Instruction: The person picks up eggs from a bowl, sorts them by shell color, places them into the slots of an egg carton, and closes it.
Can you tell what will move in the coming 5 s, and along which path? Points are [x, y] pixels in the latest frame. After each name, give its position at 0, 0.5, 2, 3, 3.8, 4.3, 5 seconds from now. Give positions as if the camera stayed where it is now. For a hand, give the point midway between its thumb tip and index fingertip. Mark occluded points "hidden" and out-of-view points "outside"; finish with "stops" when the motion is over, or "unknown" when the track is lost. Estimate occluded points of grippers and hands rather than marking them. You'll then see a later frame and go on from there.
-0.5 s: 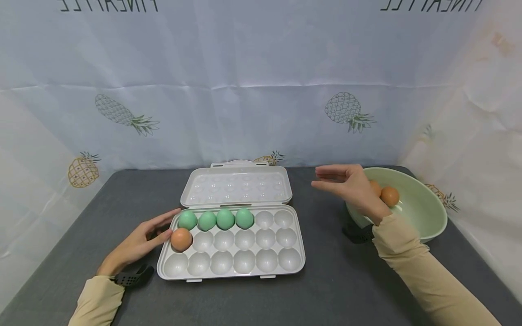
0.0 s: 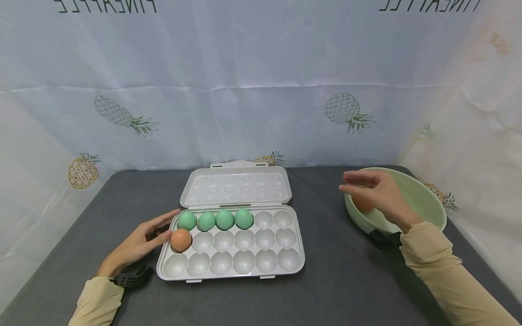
brown egg: [364, 203] [364, 203] [362, 199] [353, 186] [296, 186] [269, 193] [247, 202]
right hand: [345, 183] [365, 192] [361, 198] [354, 188] [295, 187] [265, 194] [241, 203]

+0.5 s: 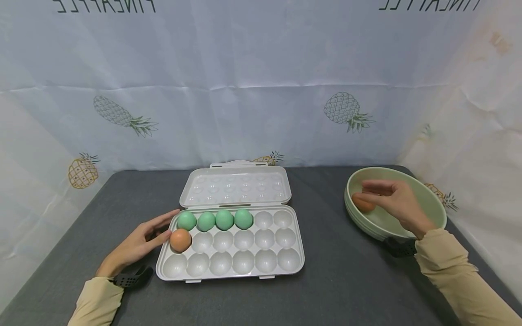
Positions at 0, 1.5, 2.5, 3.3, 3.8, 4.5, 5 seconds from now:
brown egg: [364, 203] [362, 198] [353, 186] [296, 186] [268, 193] [246, 202] [230, 210]
right hand: [364, 192] [360, 198] [353, 187] [295, 187] [265, 194] [240, 203] [223, 212]

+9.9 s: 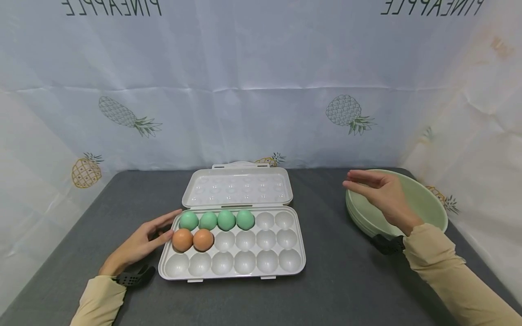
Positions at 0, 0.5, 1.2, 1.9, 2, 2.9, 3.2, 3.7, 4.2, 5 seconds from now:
brown egg: [374, 193] [374, 193] [375, 193] [363, 199] [363, 200] [363, 188] [358, 188] [338, 186] [314, 187] [280, 196]
right hand: [350, 180] [366, 182] [377, 188] [361, 198] [360, 199] [364, 188] [360, 186] [338, 185] [312, 186] [277, 196]

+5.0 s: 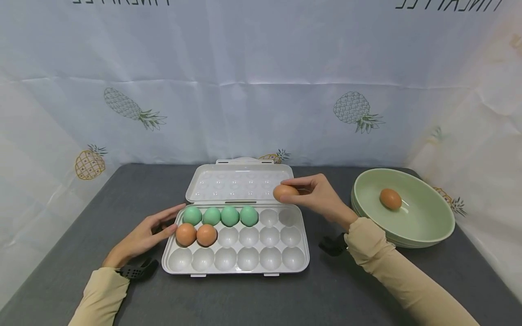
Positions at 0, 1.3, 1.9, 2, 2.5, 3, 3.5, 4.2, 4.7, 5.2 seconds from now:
brown egg: [285, 193] [232, 222] [228, 234] stops
right hand: [282, 193] [225, 225] [222, 241] [221, 241] [220, 240] [231, 213] [263, 198] [321, 184] [350, 185] [378, 185]

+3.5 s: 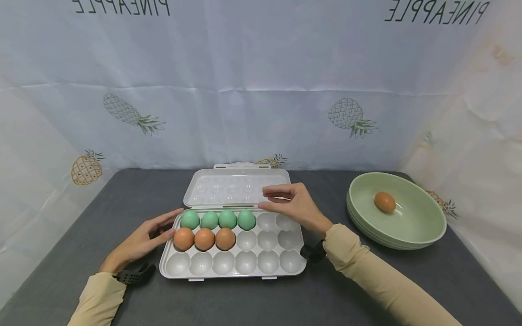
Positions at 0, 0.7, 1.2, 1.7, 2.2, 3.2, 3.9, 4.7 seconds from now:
brown egg: [385, 202] [385, 202] [385, 202] [385, 202] [385, 202] [374, 201] [370, 195] [357, 187]
right hand: [261, 200] [317, 186] [346, 187] [372, 188] [378, 190] [372, 201] [373, 195] [359, 187]

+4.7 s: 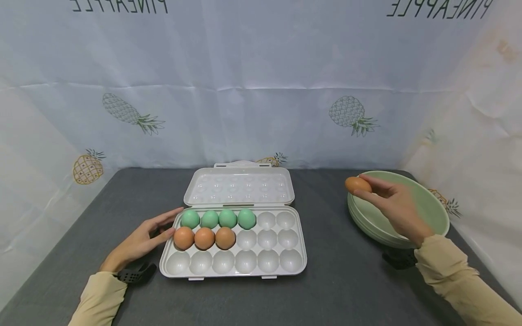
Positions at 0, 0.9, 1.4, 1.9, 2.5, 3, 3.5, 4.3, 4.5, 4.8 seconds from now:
brown egg: [358, 186] [317, 187] [294, 193] [272, 200] [257, 224] [248, 233] stops
left hand: [177, 222] [177, 222] [177, 222] [177, 222] [177, 221] [178, 221] [178, 221] [179, 215] [179, 213] [178, 211]
right hand: [360, 186] [317, 186] [293, 194] [270, 201] [252, 227] [241, 238] [240, 243] [296, 197] [296, 200] [293, 201]

